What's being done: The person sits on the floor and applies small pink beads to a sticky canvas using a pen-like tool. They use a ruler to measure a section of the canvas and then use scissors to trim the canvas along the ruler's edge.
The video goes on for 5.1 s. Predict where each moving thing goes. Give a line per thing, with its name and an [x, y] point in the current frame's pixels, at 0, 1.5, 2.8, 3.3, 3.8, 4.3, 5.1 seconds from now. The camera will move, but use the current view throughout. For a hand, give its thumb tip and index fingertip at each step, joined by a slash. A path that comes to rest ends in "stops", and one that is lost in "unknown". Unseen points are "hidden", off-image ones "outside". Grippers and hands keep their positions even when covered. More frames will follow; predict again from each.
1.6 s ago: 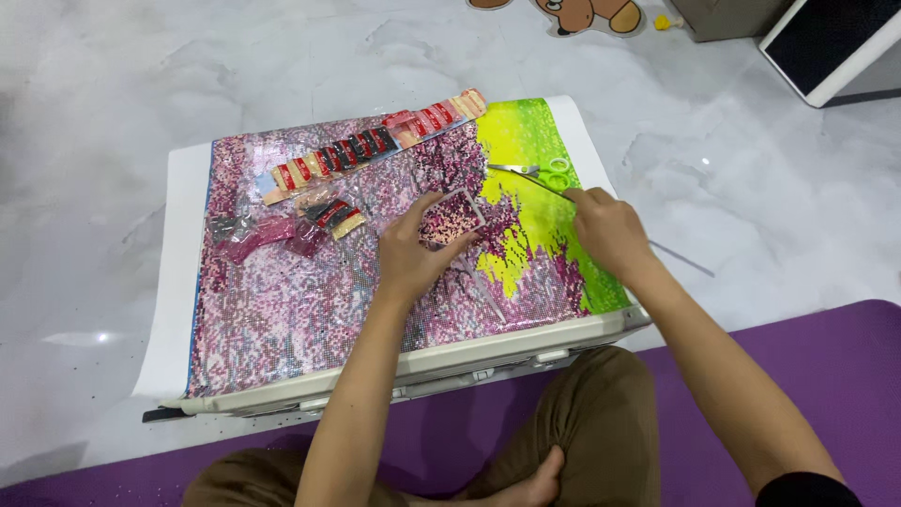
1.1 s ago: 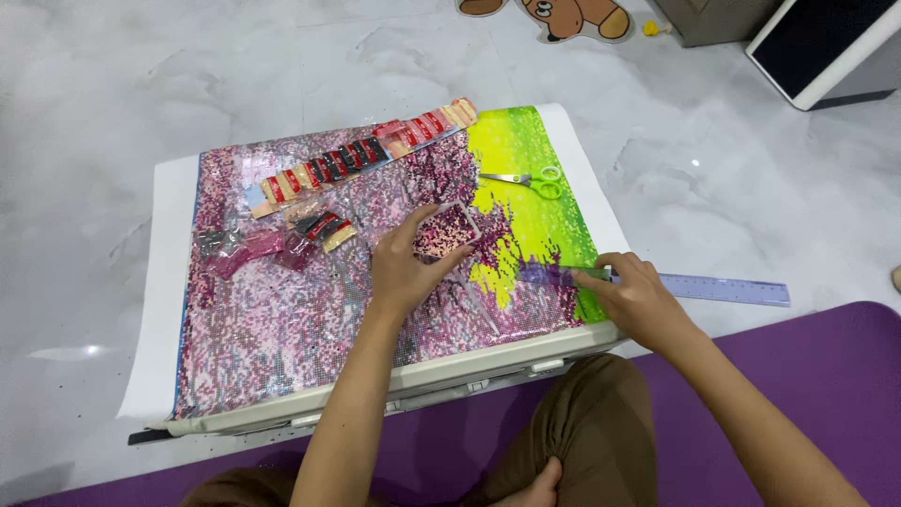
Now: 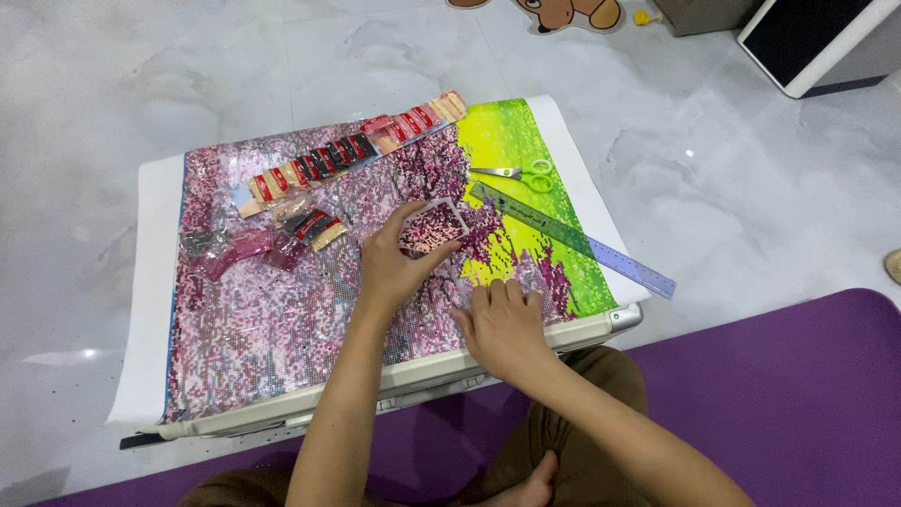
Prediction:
thin white applicator pen: hidden [484, 189] [479, 193] [552, 233] [539, 233] [546, 229] [538, 228]
right hand: [457, 312]/[481, 304] [464, 196]/[458, 209] [458, 199]/[455, 207] [525, 240]/[519, 246] [520, 242]/[517, 251] [526, 238]/[522, 248] [520, 242]/[519, 250]

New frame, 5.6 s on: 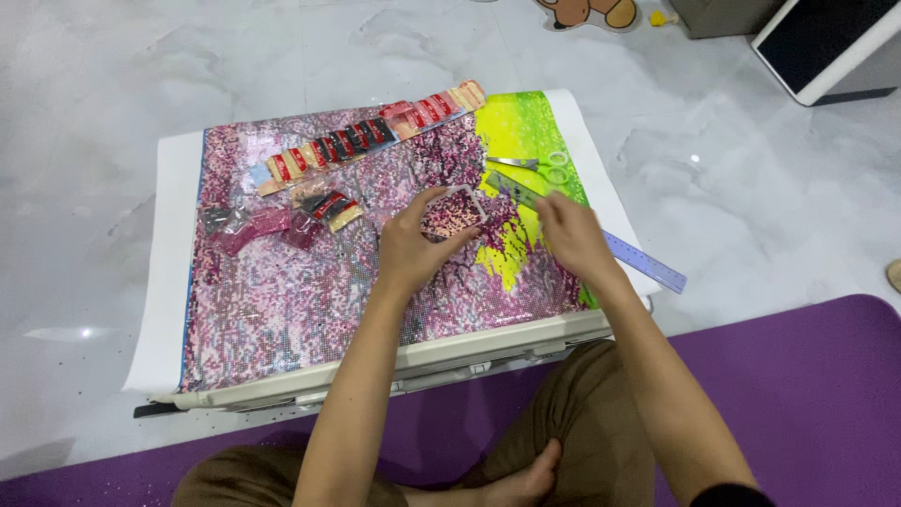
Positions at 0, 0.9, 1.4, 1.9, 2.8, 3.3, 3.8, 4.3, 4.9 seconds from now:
translucent blue ruler: [586, 230] [586, 229] [611, 237] [654, 285] [586, 222] stops
thin white applicator pen: [538, 215] [501, 211] [501, 211] [501, 211] [501, 211] [519, 172] [540, 189] [512, 172] [486, 174]
right hand: [538, 201]/[532, 214] [542, 212]/[546, 193] [569, 225]/[555, 204] [596, 286]/[579, 264] [517, 212]/[520, 204] [530, 186]/[537, 189] [498, 192]/[489, 202] [480, 183]/[478, 195] [461, 186]/[460, 198]

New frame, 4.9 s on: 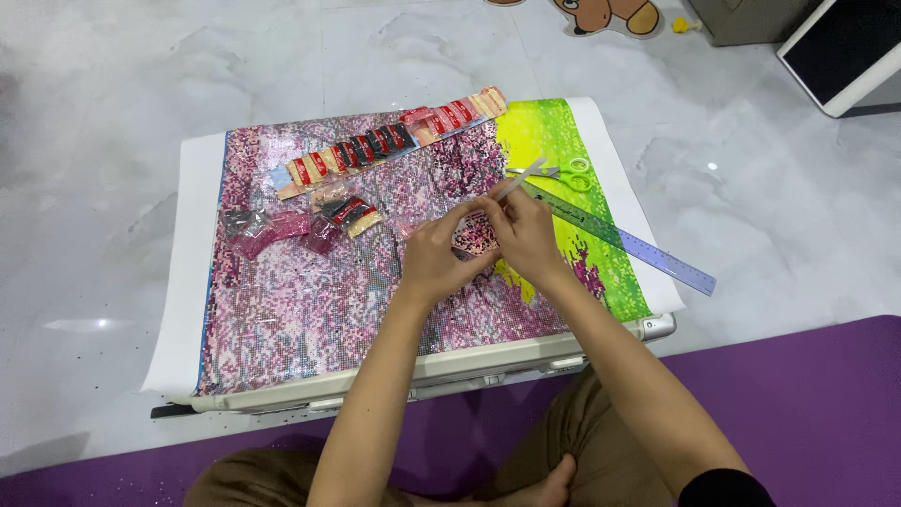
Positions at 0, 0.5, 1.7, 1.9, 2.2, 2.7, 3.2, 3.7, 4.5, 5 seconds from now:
thin white applicator pen: [512, 184] [513, 183] [598, 219] [590, 228] [579, 229] stops
right hand: [485, 195]/[483, 207] [484, 195]/[483, 206] [564, 235]/[561, 242] [559, 245]/[555, 253] [553, 246]/[551, 256] stops

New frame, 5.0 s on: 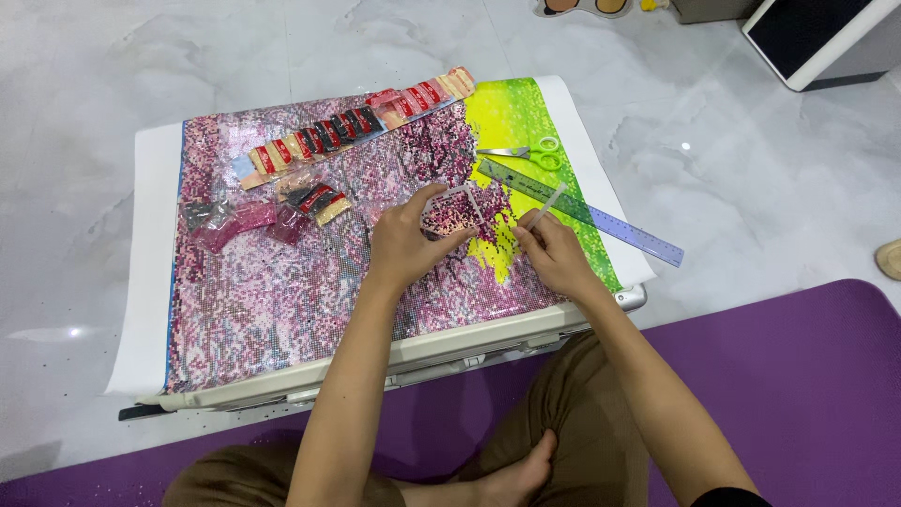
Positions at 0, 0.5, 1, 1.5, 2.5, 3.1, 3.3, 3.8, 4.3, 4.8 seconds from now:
translucent blue ruler: [580, 211] [580, 211] [580, 211] [580, 211] [580, 211] [584, 210] [587, 215] [594, 214] [637, 251] [634, 307]
thin white applicator pen: [542, 211] [551, 205] [597, 198] [590, 240] hidden hidden hidden hidden hidden hidden
right hand: [518, 227]/[516, 237] [524, 225]/[521, 231] [566, 200]/[558, 207] [547, 217]/[534, 211] [527, 220]/[504, 205] [568, 213]/[559, 200] [573, 215]/[563, 203] [579, 217]/[569, 202] [621, 247]/[611, 236] [601, 302]/[588, 292]

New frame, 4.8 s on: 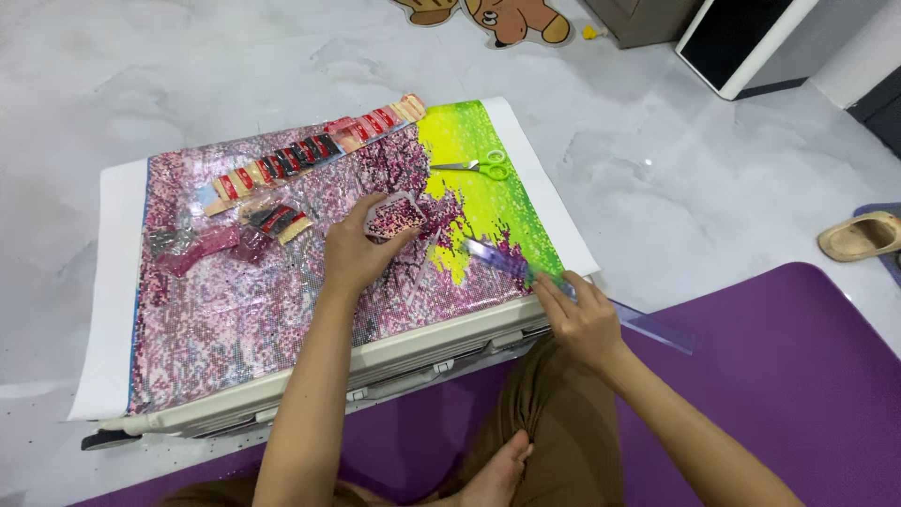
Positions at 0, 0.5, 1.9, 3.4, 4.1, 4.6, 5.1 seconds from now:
translucent blue ruler: [580, 296] [643, 270] [526, 103] [518, 116] [580, 173] [578, 171] [595, 173]
left hand: [419, 237]/[386, 200] [420, 233]/[381, 206] [499, 270]/[492, 238] [454, 250]/[448, 229] stops
right hand: [550, 294]/[537, 285] [637, 266]/[645, 248] [490, 182]/[491, 187] [491, 196]/[491, 206] [516, 217]/[511, 229] [508, 223]/[501, 237] [520, 215]/[510, 221]

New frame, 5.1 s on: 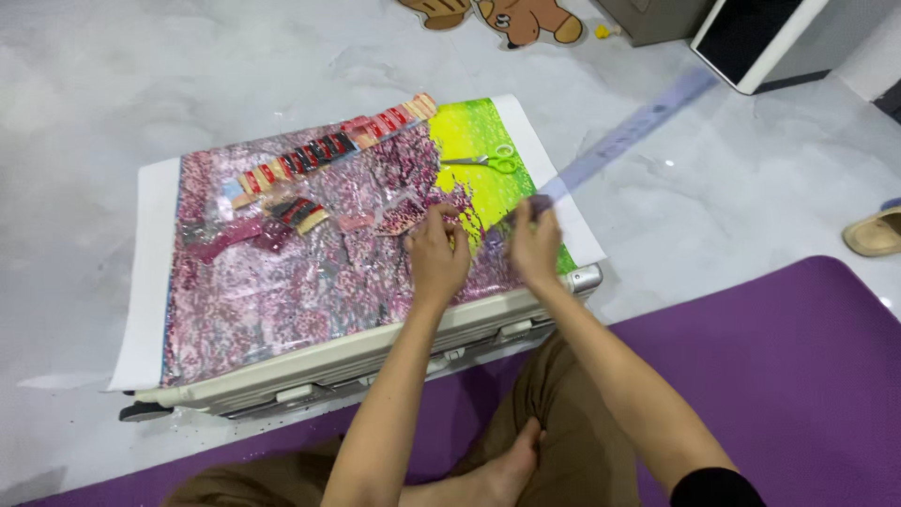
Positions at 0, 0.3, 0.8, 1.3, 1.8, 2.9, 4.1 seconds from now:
translucent blue ruler: [597, 159] [568, 136] [482, 184] [471, 185] stops
green-handled scissors: [486, 161] [486, 161] [486, 161] [488, 160] [488, 165] [548, 170] [545, 174]
left hand: [459, 232]/[456, 217] [461, 233]/[457, 219] [462, 233]/[459, 219] [479, 238]/[478, 223] [500, 244]/[489, 212] [506, 253]/[495, 234] [505, 255]/[505, 237]
right hand: [525, 201]/[516, 208] [570, 170]/[563, 168] [528, 208]/[534, 189] [512, 172]/[501, 154] [509, 177]/[502, 169] [538, 184]/[540, 187] [538, 187]/[538, 192]

